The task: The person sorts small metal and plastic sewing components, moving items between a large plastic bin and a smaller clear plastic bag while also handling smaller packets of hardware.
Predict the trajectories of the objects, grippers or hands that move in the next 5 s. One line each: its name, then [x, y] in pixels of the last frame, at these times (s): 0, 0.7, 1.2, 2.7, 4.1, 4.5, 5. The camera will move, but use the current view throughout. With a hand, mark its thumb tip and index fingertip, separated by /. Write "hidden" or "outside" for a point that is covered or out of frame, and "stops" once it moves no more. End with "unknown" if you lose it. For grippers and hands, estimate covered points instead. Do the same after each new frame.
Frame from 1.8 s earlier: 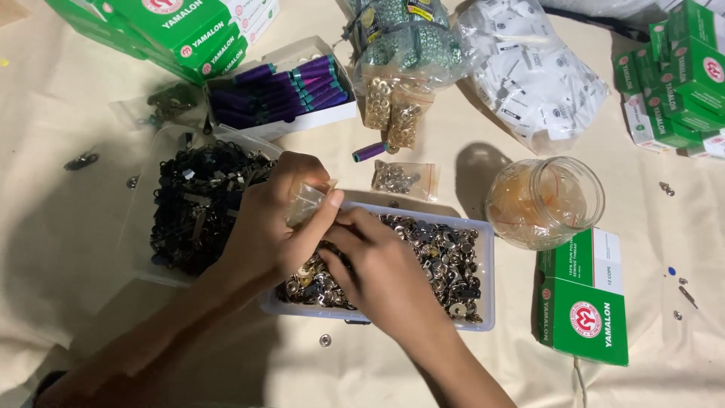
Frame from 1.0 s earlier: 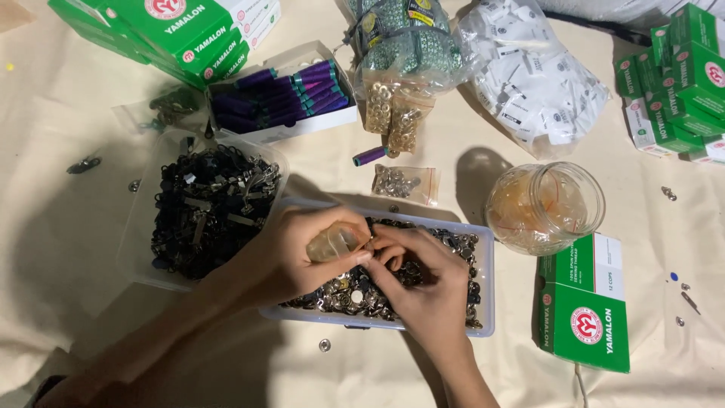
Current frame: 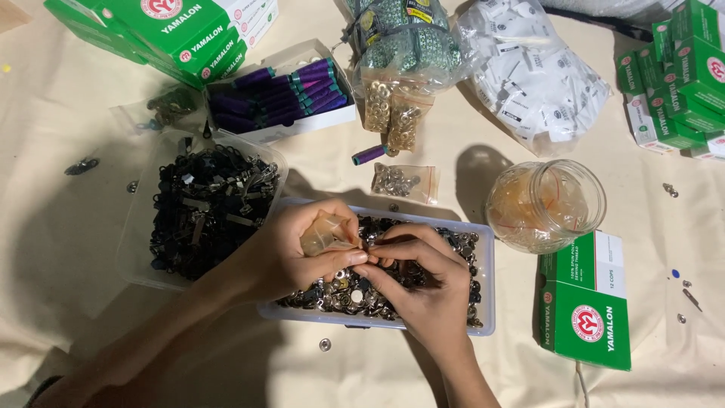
small clear zip bag of metal fasteners: [326, 235] [317, 223] [342, 255] [322, 206] [307, 175] stops
left hand: [365, 258]/[352, 247] [357, 241]/[343, 233] [374, 277]/[368, 250] [341, 205]/[346, 193] [298, 179]/[325, 159] [310, 185]/[322, 167] [308, 188]/[325, 175]
right hand: [357, 266]/[371, 253] [379, 248]/[378, 237] [385, 258]/[388, 248] [351, 271]/[352, 262] [309, 272]/[313, 249] [312, 256]/[304, 242] [352, 258]/[337, 244]

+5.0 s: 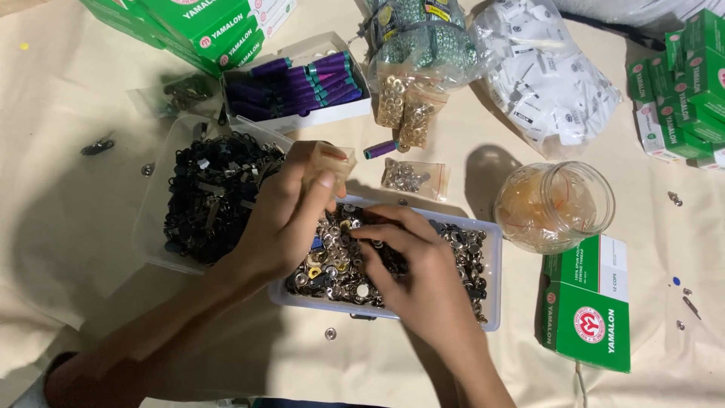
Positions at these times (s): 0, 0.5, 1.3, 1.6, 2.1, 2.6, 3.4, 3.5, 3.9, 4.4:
small clear zip bag of metal fasteners: [330, 167] [328, 167] [354, 199] [347, 202] [351, 213] [359, 229] [362, 238] [362, 236] [361, 236] [364, 243]
left hand: [328, 176]/[343, 165] [327, 174]/[341, 164] [351, 197]/[375, 193] [366, 213]/[374, 207] [370, 226]/[370, 217] [370, 245]/[375, 232] [372, 261]/[373, 239] [369, 253]/[372, 233] [374, 260]/[370, 232] [367, 256]/[369, 245]
right hand: [366, 247]/[352, 233] [326, 240]/[322, 234] [419, 257]/[418, 244] [401, 268]/[407, 253] [388, 250]/[395, 222] [381, 275]/[389, 240] [384, 270]/[385, 253] [396, 262]/[390, 250] [409, 267]/[397, 241] [406, 266]/[397, 250]

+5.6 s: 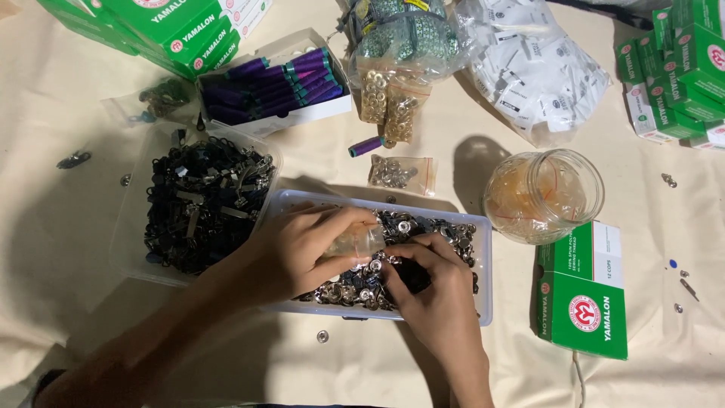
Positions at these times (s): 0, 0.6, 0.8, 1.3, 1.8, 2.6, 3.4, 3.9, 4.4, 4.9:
small clear zip bag of metal fasteners: [356, 240] [381, 261] [388, 208] [396, 186] [393, 216] [389, 204] stops
left hand: [366, 261]/[372, 226] [400, 277]/[405, 244] [399, 217]/[415, 194] [417, 194]/[428, 174] [408, 222]/[416, 221] [409, 217]/[417, 214] [405, 213]/[417, 171] [407, 209]/[418, 174] [394, 206]/[415, 196] [395, 202]/[414, 195]
right hand: [387, 265]/[385, 251] [408, 258]/[404, 252] [446, 242]/[430, 236] [412, 276]/[402, 264] [407, 270]/[408, 252] [394, 260]/[392, 253] [384, 281]/[384, 234] [391, 273]/[402, 269] [379, 284]/[380, 255] [382, 251]/[380, 246]

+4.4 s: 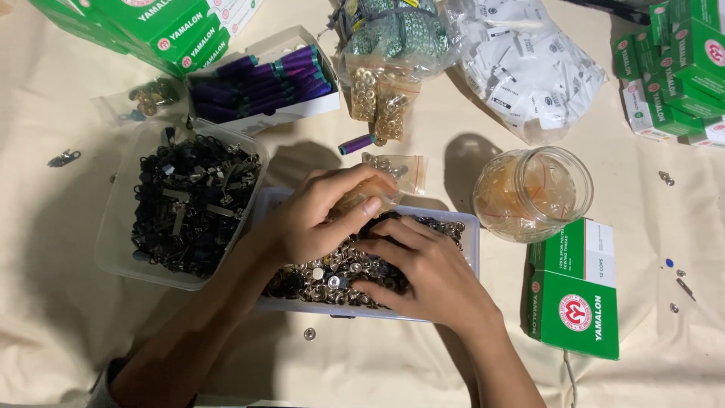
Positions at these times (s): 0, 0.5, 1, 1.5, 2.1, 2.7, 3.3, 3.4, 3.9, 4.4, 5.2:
small clear zip bag of metal fasteners: [365, 197] [364, 196] [363, 207] [359, 197] [363, 187] [349, 175] [349, 174] [349, 173] [345, 177] [343, 175] [340, 169]
left hand: [370, 203]/[392, 193] [370, 200]/[391, 192] [388, 231]/[400, 191] [386, 221]/[395, 204] [371, 193]/[397, 189] [363, 172]/[384, 166] [365, 177]/[379, 167] [365, 177]/[379, 168] [365, 179]/[381, 167] [362, 179]/[376, 165] [359, 174]/[366, 171]
right hand: [357, 281]/[359, 253] [363, 249]/[361, 244] [382, 238]/[392, 236] [419, 221]/[420, 215] [417, 223]/[411, 209] [362, 259]/[370, 241] [360, 271]/[370, 268] [364, 265]/[366, 255] [340, 262]/[340, 255] [341, 259]/[336, 252] [358, 260]/[356, 237]

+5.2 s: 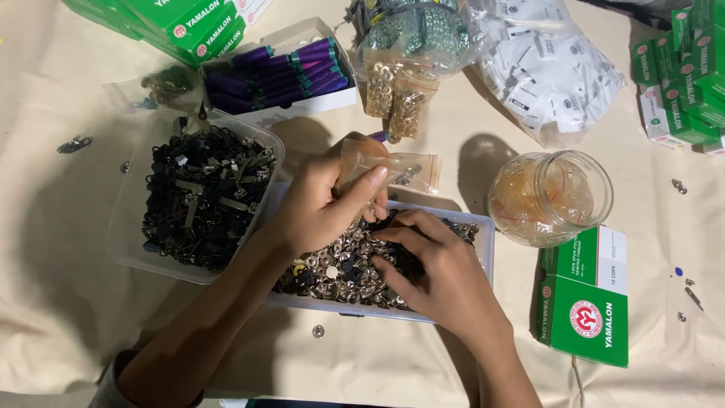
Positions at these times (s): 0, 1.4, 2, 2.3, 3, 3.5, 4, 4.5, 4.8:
small clear zip bag of metal fasteners: [362, 167] [387, 208] [381, 192] [381, 192] [377, 185] [374, 183] stops
left hand: [382, 172]/[389, 170] [403, 243]/[405, 196] [403, 214]/[397, 185] [402, 214]/[397, 188] [404, 204]/[393, 173] [397, 194]/[395, 173] [397, 193]/[396, 173] [393, 186]/[394, 165] [395, 189]/[396, 172]
right hand: [375, 260]/[373, 236] [402, 269]/[397, 253] [393, 274]/[396, 240] [367, 276]/[368, 254] [357, 283]/[359, 246] [394, 258]/[380, 241] [352, 294]/[359, 245] [367, 276]/[368, 258] [353, 286]/[355, 277]

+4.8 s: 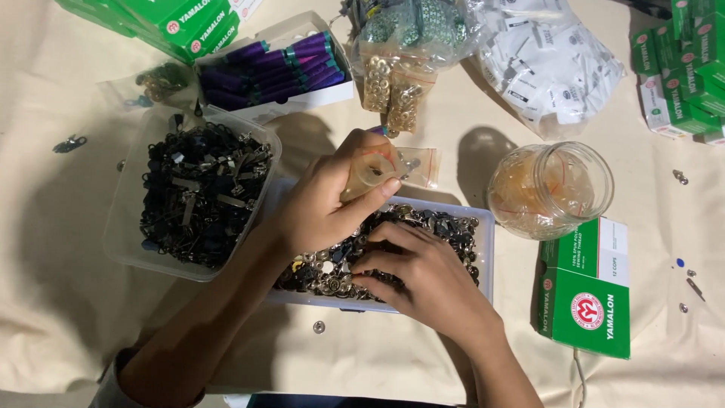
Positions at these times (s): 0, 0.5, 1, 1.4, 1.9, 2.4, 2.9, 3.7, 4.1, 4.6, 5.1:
small clear zip bag of metal fasteners: [372, 171] [372, 178] [381, 184] [389, 224] [388, 225] [388, 227] [380, 193] [370, 173] [375, 183] [382, 190] [388, 213]
small metal snap fastener: hidden [390, 239] [418, 229] [425, 229] [424, 226] [418, 226] hidden hidden hidden hidden hidden
left hand: [392, 182]/[394, 165] [397, 193]/[392, 168] [403, 206]/[398, 176] [408, 244]/[415, 211] [407, 246]/[417, 209] [408, 250]/[423, 208] [401, 205]/[405, 189] [390, 184]/[391, 164] [398, 190]/[392, 171] [398, 206]/[404, 179] [410, 228]/[422, 208]
right hand: [353, 281]/[354, 272] [397, 246]/[402, 241] [416, 240]/[421, 220] [415, 240]/[431, 223] [417, 232]/[429, 219] [411, 233]/[425, 223] [451, 211]/[442, 210] [374, 260]/[371, 258] [364, 290]/[354, 285] [394, 255]/[392, 252] [432, 218]/[426, 208]

